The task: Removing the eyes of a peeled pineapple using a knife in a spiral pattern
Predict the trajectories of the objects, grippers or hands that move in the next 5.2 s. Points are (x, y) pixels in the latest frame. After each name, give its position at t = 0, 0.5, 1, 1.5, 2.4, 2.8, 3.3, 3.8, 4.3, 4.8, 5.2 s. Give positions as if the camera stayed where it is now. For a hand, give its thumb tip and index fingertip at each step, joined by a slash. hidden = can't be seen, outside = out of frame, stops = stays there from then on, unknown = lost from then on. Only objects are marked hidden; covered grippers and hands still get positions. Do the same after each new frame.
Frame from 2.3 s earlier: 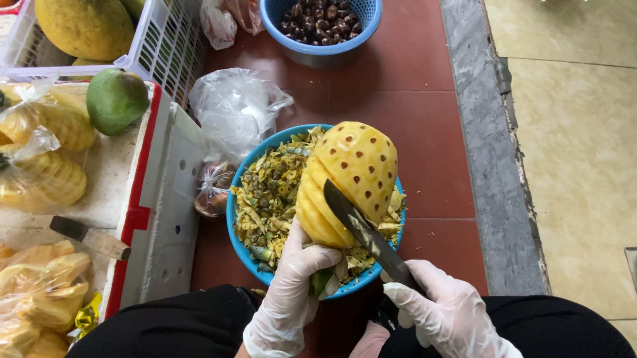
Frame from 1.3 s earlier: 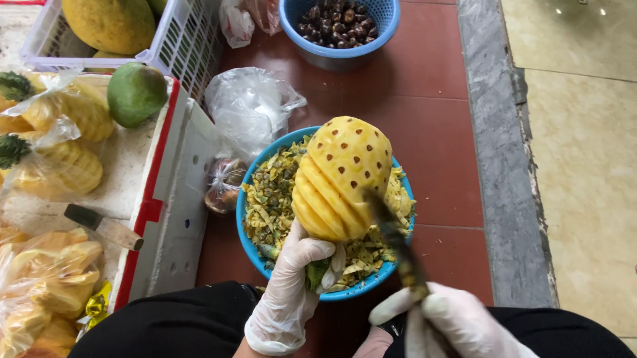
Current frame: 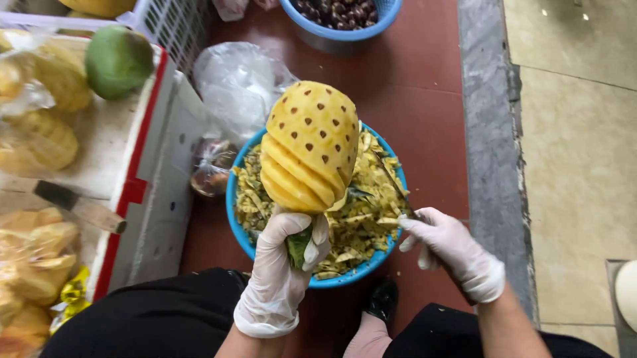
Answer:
peeled pineapple: (310, 147) (359, 145) (374, 147) (369, 152) (376, 167) (369, 201) (368, 208) (371, 208) (375, 206) (371, 204) (388, 220)
large dark-bladed knife: (406, 204) (409, 225) (433, 261) (408, 216) (462, 241) (471, 256) (370, 268) (374, 267) (375, 258) (435, 274) (423, 274)
left hand: (307, 221)/(309, 214) (351, 214)/(358, 192) (361, 223)/(366, 204) (356, 224)/(365, 201) (354, 245)/(361, 241) (342, 274)/(342, 288) (335, 283)/(354, 278) (343, 288)/(359, 267) (347, 290)/(354, 275) (345, 284)/(358, 255) (345, 289)/(366, 275)
right hand: (400, 221)/(402, 225) (408, 213)/(393, 241) (441, 258)/(434, 279) (415, 238)/(406, 195) (486, 303)/(474, 243) (469, 312)/outside (394, 328)/(395, 293) (395, 321)/(396, 296) (393, 313)/(399, 293) (447, 339)/(388, 325) (451, 323)/outside

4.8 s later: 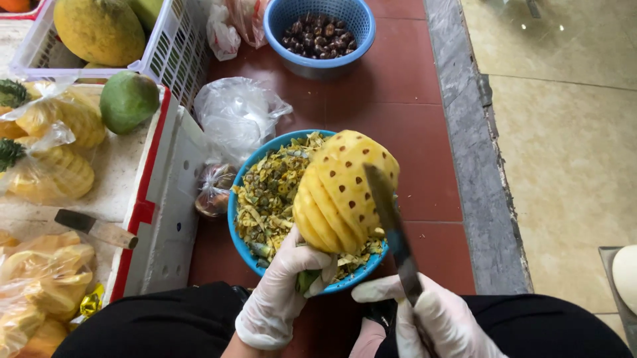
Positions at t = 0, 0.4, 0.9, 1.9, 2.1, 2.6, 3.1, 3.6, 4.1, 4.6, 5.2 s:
peeled pineapple: (344, 192) (358, 203) (359, 203) (375, 210) (361, 197) (353, 195) (357, 198) (351, 193) (357, 198) (366, 205) (355, 194)
large dark-bladed knife: (396, 241) (392, 246) (392, 245) (392, 224) (431, 229) (379, 247) (374, 234) (415, 229) (402, 229) (408, 223) (396, 230)
left hand: (325, 260)/(338, 239) (325, 264)/(345, 253) (324, 264)/(340, 259) (341, 273)/(358, 230) (340, 269)/(347, 209) (337, 265)/(324, 193) (348, 260)/(312, 179) (336, 265)/(320, 181) (338, 264)/(335, 196) (359, 258)/(333, 180) (349, 237)/(294, 174)
right hand: (406, 289)/(363, 291) (413, 280)/(361, 329) (414, 279)/(364, 322) (408, 258)/(365, 268) (443, 278)/(397, 291) (400, 291)/(389, 299) (388, 276)/(380, 278) (428, 270)/(427, 319) (425, 270)/(408, 330) (426, 258)/(382, 305) (422, 272)/(401, 299)

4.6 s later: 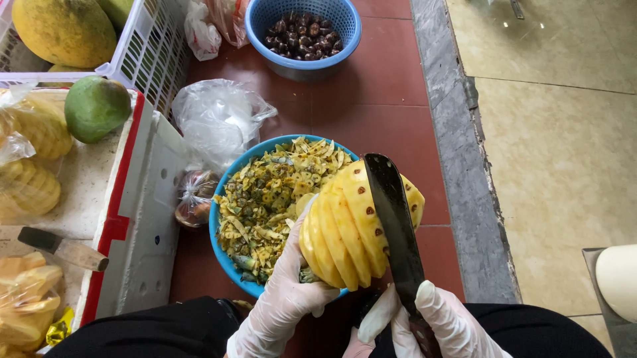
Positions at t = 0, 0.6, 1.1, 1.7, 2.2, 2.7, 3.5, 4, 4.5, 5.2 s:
peeled pineapple: (356, 225) (344, 211) (343, 215) (357, 228) (345, 220) (341, 224) (364, 230) (360, 228) (364, 237) (351, 224)
large dark-bladed knife: (400, 242) (388, 247) (379, 251) (371, 227) (412, 244) (404, 241) hidden hidden (425, 234) (391, 253)
left hand: (350, 285)/(321, 196) (339, 258)/(278, 191) (336, 264)/(277, 200) (347, 266)/(291, 215) (347, 268)/(288, 202) (345, 272)/(288, 205) (350, 270)/(304, 215) (339, 264)/(299, 223) (337, 269)/(304, 229) (335, 259)/(285, 226)
right hand: (420, 281)/(375, 329) (415, 291)/(393, 318) (394, 298)/(397, 300) (386, 288)/(389, 285) (436, 299)/(375, 328) (425, 284)/(412, 346) unknown

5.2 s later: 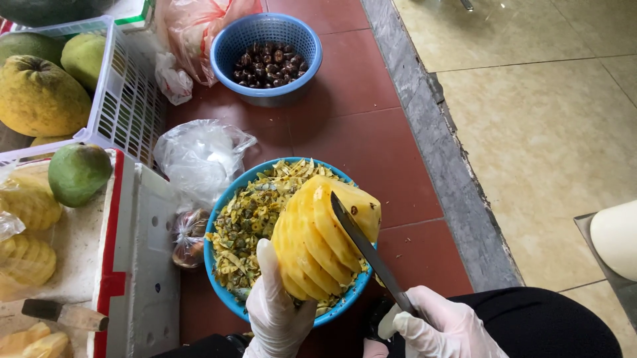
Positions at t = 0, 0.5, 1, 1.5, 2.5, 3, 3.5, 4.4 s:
peeled pineapple: (324, 238) (327, 243) (304, 227) (305, 234) (318, 239) (318, 234) (331, 236) (313, 228)
large dark-bladed knife: (372, 257) (370, 231) (358, 260) (361, 264) (405, 245) hidden hidden (364, 256)
left hand: (317, 274)/(259, 252) (312, 279)/(262, 254) (320, 274)/(246, 224) (323, 281)/(236, 239) (329, 279)/(258, 229) (258, 224)/(297, 194) (270, 225)/(300, 189) (258, 220)/(297, 200)
right hand: (398, 314)/(391, 324) (392, 267)/(360, 302) (389, 300)/(380, 316) (391, 317)/(389, 322) (436, 316)/(397, 312) unknown

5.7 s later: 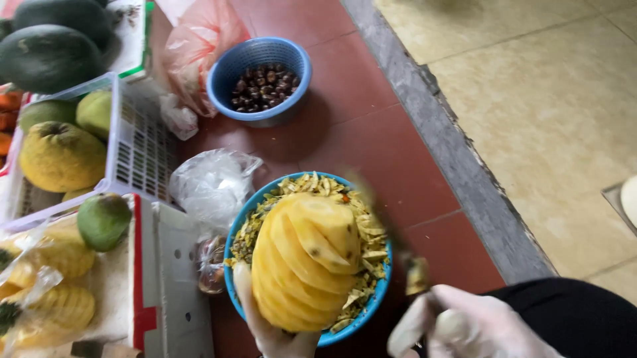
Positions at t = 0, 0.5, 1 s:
peeled pineapple: (305, 262) (281, 246) (268, 246)
large dark-bladed knife: (398, 249) (340, 281) (359, 252)
left hand: (307, 297)/(297, 234) (306, 300)/(232, 250) (288, 308)/(232, 244)
right hand: (424, 284)/(426, 310) (381, 318)/outside (396, 294)/(383, 335)

